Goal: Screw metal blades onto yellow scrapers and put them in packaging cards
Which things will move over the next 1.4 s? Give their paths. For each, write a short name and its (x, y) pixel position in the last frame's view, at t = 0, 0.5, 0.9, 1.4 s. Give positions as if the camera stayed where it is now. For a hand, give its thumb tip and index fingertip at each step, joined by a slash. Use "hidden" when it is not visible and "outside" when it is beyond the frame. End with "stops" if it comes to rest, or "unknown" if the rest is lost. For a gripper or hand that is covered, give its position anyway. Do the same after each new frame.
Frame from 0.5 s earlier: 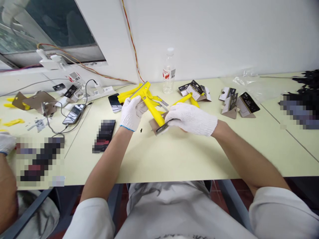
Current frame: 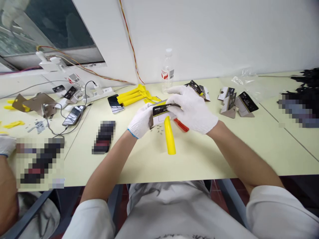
yellow scraper: (169, 135) (192, 89) (183, 91) (180, 97)
black and white packaging card: (160, 113) (215, 64) (198, 74) (193, 86)
left hand: (162, 105)/(159, 106) (147, 102)/(144, 98) (138, 111)/(134, 104) (132, 100)/(129, 97)
right hand: (169, 105)/(165, 108) (222, 62)/(218, 64) (201, 74)/(200, 74) (195, 83)/(196, 82)

